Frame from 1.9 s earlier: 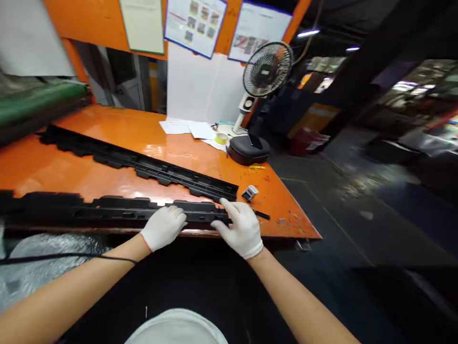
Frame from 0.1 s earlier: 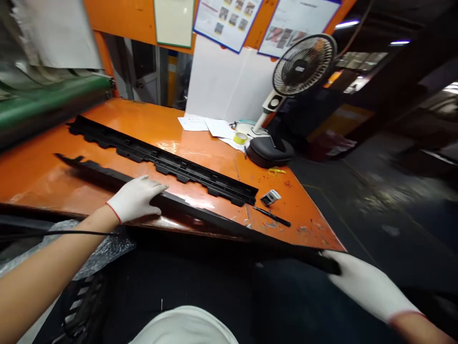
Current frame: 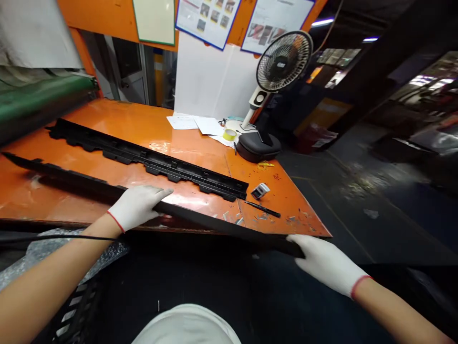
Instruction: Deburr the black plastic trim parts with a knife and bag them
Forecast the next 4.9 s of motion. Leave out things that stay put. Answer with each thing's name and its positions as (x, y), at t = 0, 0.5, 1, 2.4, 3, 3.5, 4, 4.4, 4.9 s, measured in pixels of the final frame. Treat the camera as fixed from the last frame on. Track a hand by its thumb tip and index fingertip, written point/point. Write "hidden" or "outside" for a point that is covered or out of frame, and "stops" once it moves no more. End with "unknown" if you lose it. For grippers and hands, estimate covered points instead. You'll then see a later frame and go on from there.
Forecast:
long black plastic trim part: (143, 202) (149, 206) (143, 210) (143, 210) (154, 205) (150, 200) (156, 199) (157, 198) (150, 192)
long black plastic trim part: (143, 160) (149, 158) (174, 170) (221, 195) (187, 174) (157, 155) (150, 153) stops
small self-inking stamp: (260, 191) (260, 191) (260, 191) (260, 191) (260, 191) (261, 189) (261, 187) (223, 184) (201, 180)
left hand: (157, 209)/(170, 192) (149, 209)/(157, 204) (181, 187)/(188, 161) (204, 192)/(198, 183) (131, 163)/(121, 156) (183, 235)/(192, 205) (184, 227)/(191, 206) (187, 222)/(192, 205) (181, 214)/(188, 206)
right hand: (304, 254)/(287, 251) (225, 180)/(227, 170) (228, 180)/(228, 183) unknown

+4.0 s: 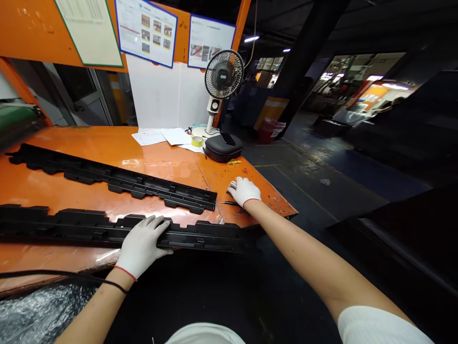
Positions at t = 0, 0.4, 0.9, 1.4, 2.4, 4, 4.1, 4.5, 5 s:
long black plastic trim part: (122, 231) (122, 230) (113, 226) (123, 227) (137, 224) (80, 282) (68, 270) (52, 293) (53, 284)
small self-inking stamp: (232, 186) (196, 193) (175, 194) (202, 213) (235, 186) (216, 209) stops
left hand: (167, 248)/(170, 223) (168, 242)/(170, 222) (161, 235)/(166, 225) (157, 235)/(166, 223) (154, 235)/(168, 219) (155, 232)/(164, 207) (156, 232)/(164, 207) (157, 230)/(170, 198) (155, 230)/(169, 197)
right hand: (229, 187)/(233, 185) (196, 187)/(200, 192) (174, 193)/(178, 196) (203, 214)/(206, 215) (232, 189)/(235, 192) unknown

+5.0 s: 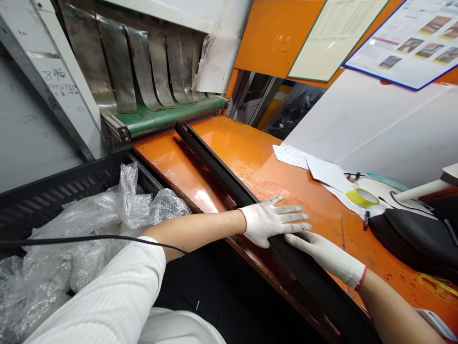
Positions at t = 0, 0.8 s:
long black plastic trim part: (261, 218) (261, 228)
right hand: (281, 233)/(278, 231) (289, 225)/(282, 227)

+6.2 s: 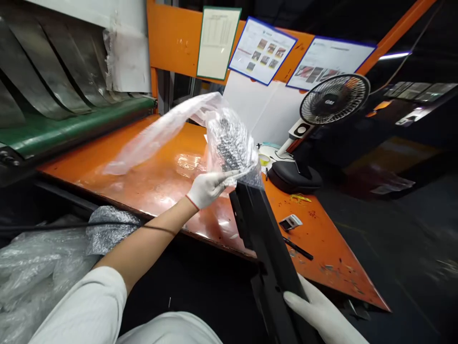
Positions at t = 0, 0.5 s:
long black plastic trim part: (265, 253) (253, 289)
long bubble wrap bag: (204, 115) (210, 179)
left hand: (228, 182)/(236, 173) (233, 258)/(247, 246)
right hand: (279, 285)/(264, 268) (261, 297)/(241, 293)

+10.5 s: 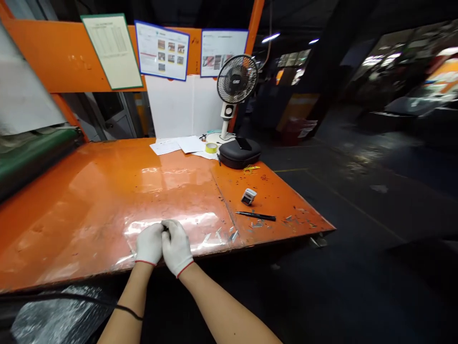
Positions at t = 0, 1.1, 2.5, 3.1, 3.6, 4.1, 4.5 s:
left hand: (159, 231)/(163, 234) (160, 242)/(166, 241) (162, 244)/(170, 242) stops
right hand: (166, 234)/(159, 223) (165, 241)/(157, 228) stops

